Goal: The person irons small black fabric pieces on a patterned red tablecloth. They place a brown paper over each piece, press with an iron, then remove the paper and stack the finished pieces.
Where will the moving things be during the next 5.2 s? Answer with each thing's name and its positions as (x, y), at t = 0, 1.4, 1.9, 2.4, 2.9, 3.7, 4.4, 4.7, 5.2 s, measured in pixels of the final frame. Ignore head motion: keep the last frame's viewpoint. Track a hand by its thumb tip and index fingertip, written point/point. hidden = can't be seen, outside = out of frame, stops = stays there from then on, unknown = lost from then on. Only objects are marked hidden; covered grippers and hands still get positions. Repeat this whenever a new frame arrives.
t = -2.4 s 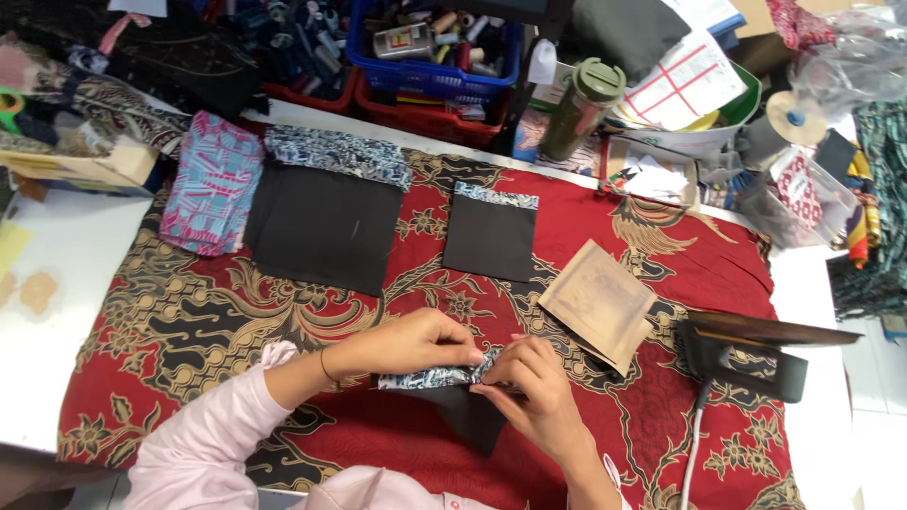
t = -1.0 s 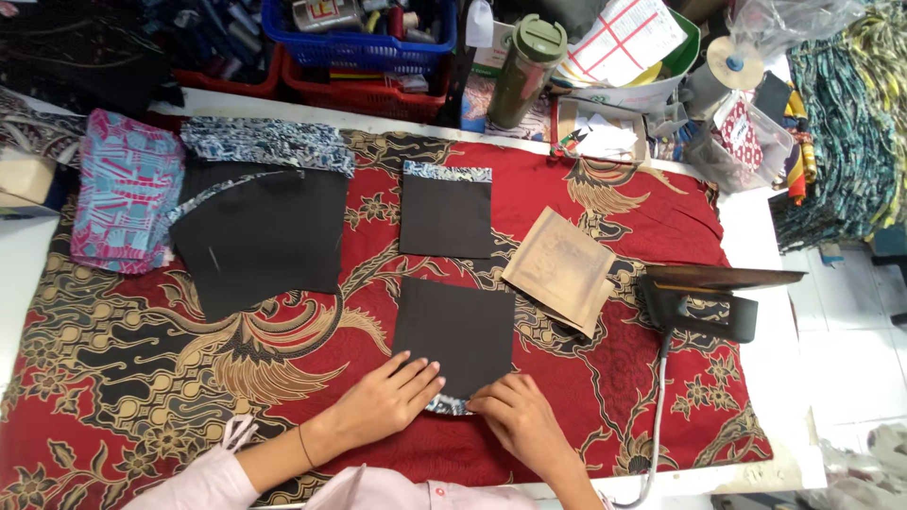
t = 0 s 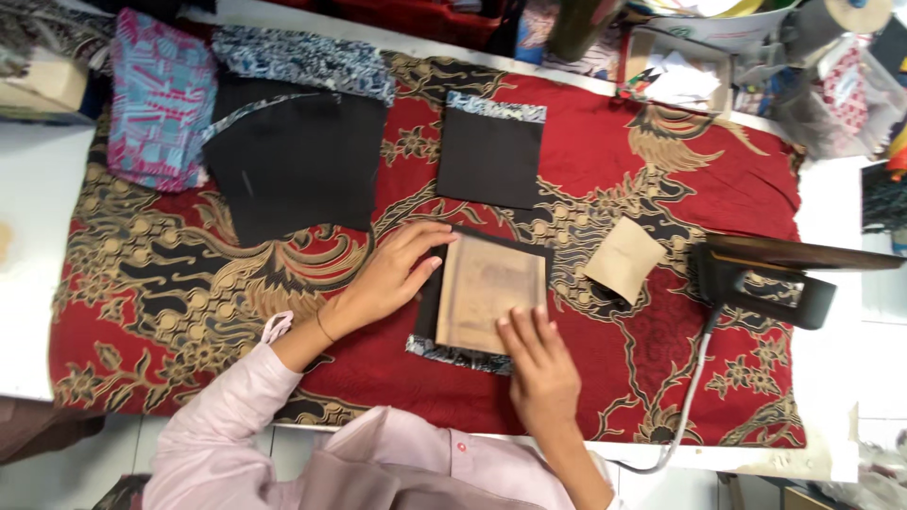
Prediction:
large brown cardboard template: (490, 295) (453, 300) (468, 296) (463, 296) (475, 291) stops
grey electric iron: (779, 278) (779, 278) (779, 278) (779, 278) (779, 278) (779, 278) (779, 278) (768, 267) (621, 354)
left hand: (434, 262)/(448, 237) (420, 351)/(432, 251) (423, 353)/(433, 250) (425, 348)/(434, 249) (426, 350)/(436, 250) (481, 340)/(503, 323) (491, 348)/(517, 343) stops
right hand: (526, 354)/(504, 317) (495, 360)/(489, 332) (508, 358)/(509, 330) (507, 360)/(509, 330) (509, 359)/(522, 320) (514, 364)/(539, 350) (663, 341)/(727, 345) (753, 307)/(783, 314) (645, 340)/(671, 357)

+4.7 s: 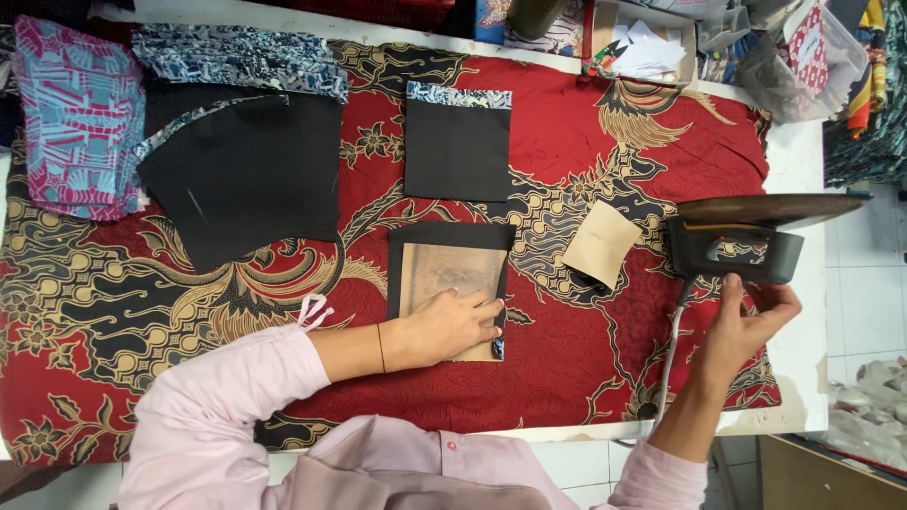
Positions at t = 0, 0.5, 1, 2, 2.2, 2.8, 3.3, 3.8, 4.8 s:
small brown paper pressing pad: (601, 244) (601, 244) (601, 244) (601, 244) (601, 244) (601, 244) (601, 244) (601, 244) (506, 276)
grey electric iron: (744, 237) (603, 338) (528, 372) (518, 297) (518, 298) (516, 359) (613, 336) (731, 252) (731, 252)
left hand: (469, 338)/(497, 329) (471, 339)/(496, 329) (454, 344)/(482, 308) (448, 342)/(472, 268) (447, 342)/(472, 268) (445, 341)/(492, 273) (445, 339)/(497, 286) (449, 341)/(494, 287) (448, 339)/(468, 276)
right hand: (730, 275)/(758, 279) (626, 319)/(652, 332) (534, 351)/(565, 362) (521, 270)/(554, 280) (520, 271)/(553, 278) (521, 334)/(551, 343) (643, 329)/(668, 332) (679, 307)/(706, 291) (526, 305)/(498, 273)

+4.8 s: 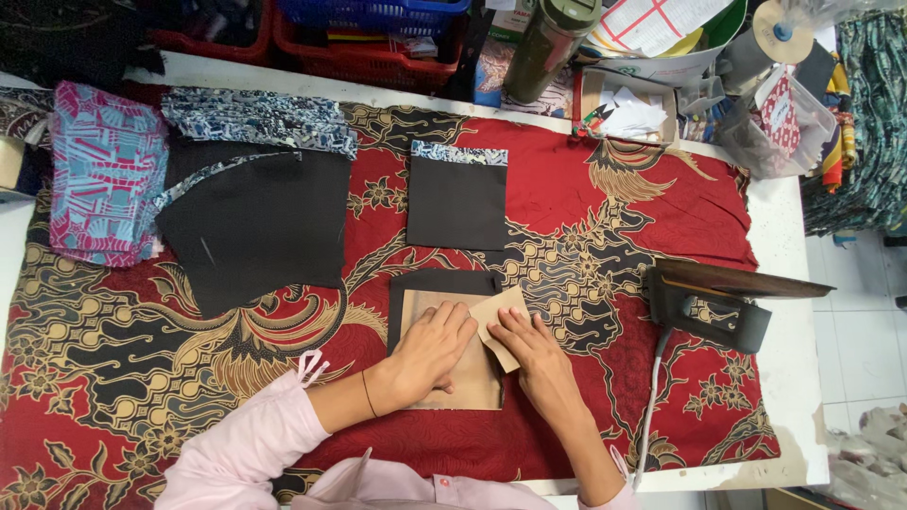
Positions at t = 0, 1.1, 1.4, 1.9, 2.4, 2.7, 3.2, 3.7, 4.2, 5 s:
small brown paper pressing pad: (502, 324) (581, 274) stops
left hand: (446, 387)/(466, 325) (406, 383)/(422, 338) (361, 361)/(360, 334) (385, 400)/(392, 355) (400, 398)/(413, 334) (395, 389)/(418, 319) (403, 356)/(385, 302) (393, 395)/(397, 339) (404, 395)/(415, 331) (396, 387)/(413, 326)
right hand: (521, 353)/(494, 322) (447, 377)/(443, 326) (434, 387)/(429, 333) (433, 387)/(428, 333) (434, 386)/(430, 334) (432, 384)/(429, 339) (435, 383)/(431, 338) (438, 383)/(427, 336) (437, 384)/(427, 339) (699, 316)/(719, 313)

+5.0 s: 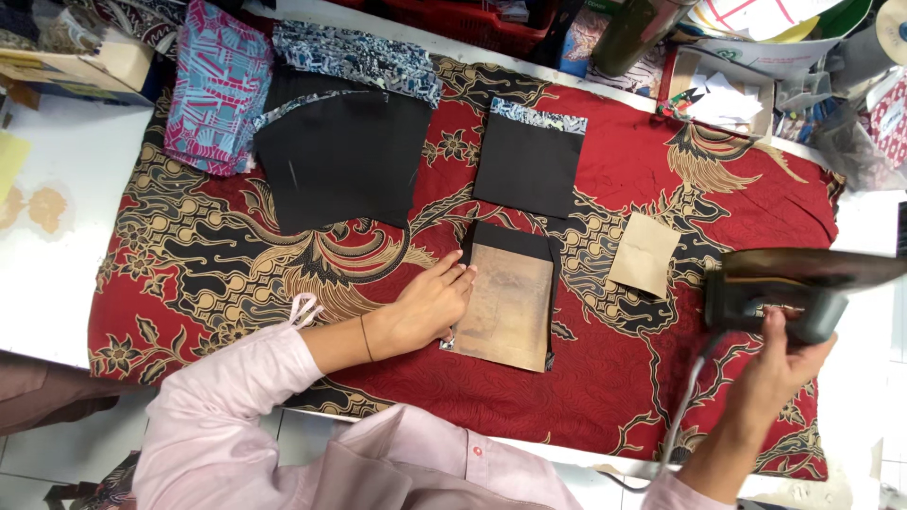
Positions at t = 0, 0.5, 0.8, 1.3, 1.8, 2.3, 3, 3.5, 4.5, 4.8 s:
grey electric iron: (787, 290) (502, 413) (491, 404) (479, 375) (479, 348) (480, 333) (481, 303) (493, 287) (798, 291) (797, 289)
left hand: (442, 334)/(466, 279) (440, 330)/(464, 280) (444, 317)/(463, 282) (454, 300)/(467, 284) (466, 274)/(475, 274) (483, 236)/(480, 238) (496, 214)/(492, 212) (448, 294)/(451, 289) (464, 329)/(480, 316) (474, 337)/(486, 322)
right hand: (769, 315)/(792, 315) (509, 422)/(536, 400) (483, 416)/(512, 402) (468, 377)/(498, 375) (469, 345)/(498, 350) (472, 323)/(501, 326) (474, 290)/(503, 294) (486, 264)/(515, 266) (798, 306)/(836, 305) (642, 325)/(670, 280)

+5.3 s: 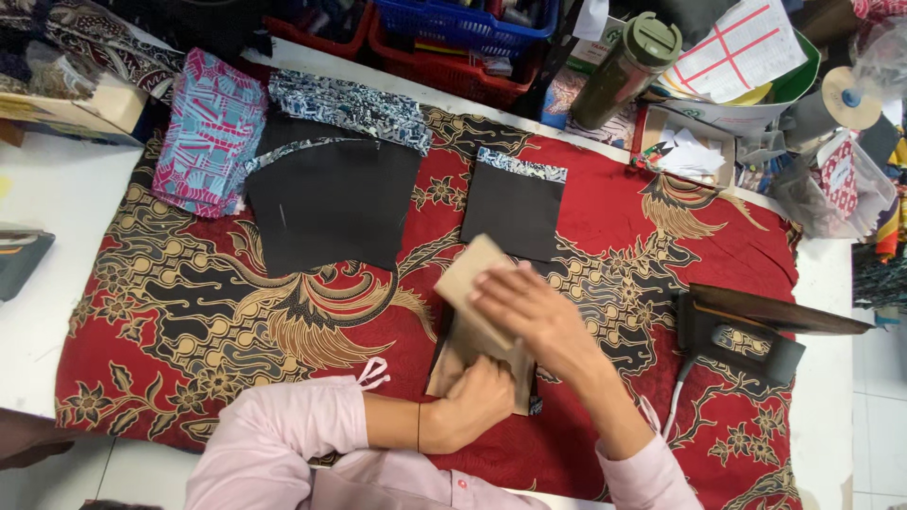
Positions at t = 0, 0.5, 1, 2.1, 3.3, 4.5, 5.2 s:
black fabric pocket piece with blue patterned trim: (485, 347) (485, 336) (484, 341) (492, 331) (495, 338) (493, 338) (479, 335)
small brown paper pressing pad: (479, 288) (445, 308) (452, 278) (668, 262) stops
grey electric iron: (751, 331) (751, 331) (751, 331) (751, 331) (751, 331) (592, 352) (598, 353)
left hand: (492, 394)/(490, 384) (495, 401)/(487, 384) (490, 385)/(489, 374) (499, 359)/(528, 333) (499, 361)/(527, 332) (500, 367)/(525, 338) (448, 309)/(447, 285)
right hand: (512, 320)/(482, 293) (470, 349)/(438, 318) (481, 307)/(449, 280) (543, 294)/(549, 273) (552, 329)/(549, 306) (567, 329)/(606, 334) (484, 326)/(469, 297)

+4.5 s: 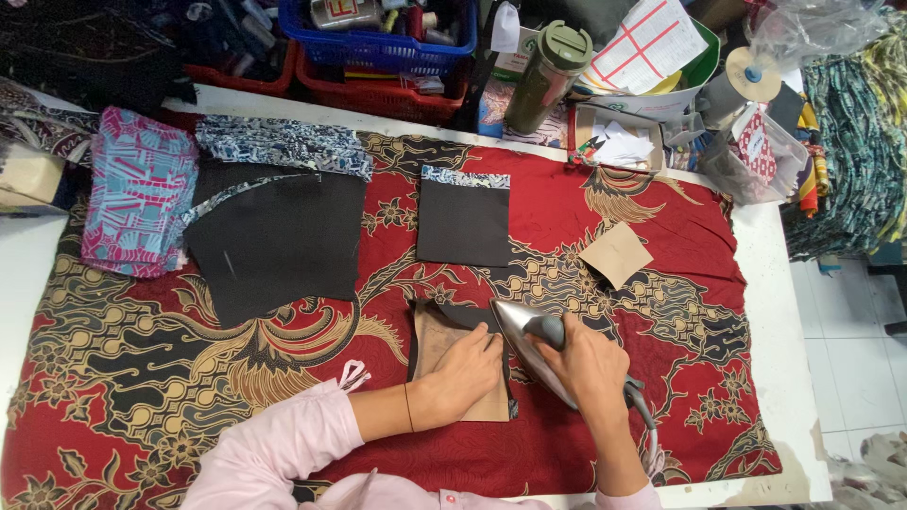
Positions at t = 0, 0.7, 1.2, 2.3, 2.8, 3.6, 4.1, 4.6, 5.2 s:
large brown cardboard template: (461, 367) (441, 370) (452, 370) (445, 374) (458, 377) stops
small brown paper pressing pad: (616, 255) (616, 255) (616, 255) (616, 255) (616, 255) (616, 255) (616, 255) (616, 255) (571, 268)
grey electric iron: (556, 354) (561, 354) (561, 354) (561, 354) (549, 350) (480, 315) (550, 345) (713, 304) (715, 304)
left hand: (471, 384)/(491, 351) (409, 336)/(404, 312) (405, 338)/(411, 314) (412, 344)/(405, 323) (410, 343)/(408, 327) (417, 349)/(407, 310) (415, 346)/(410, 325) stops
right hand: (529, 336)/(566, 334) (447, 347)/(428, 320) (431, 300)/(437, 291) (426, 334)/(413, 310) (520, 327)/(562, 324) (443, 330)/(475, 310) (530, 336)/(563, 321) (686, 332)/(722, 335) (585, 274)/(578, 252)

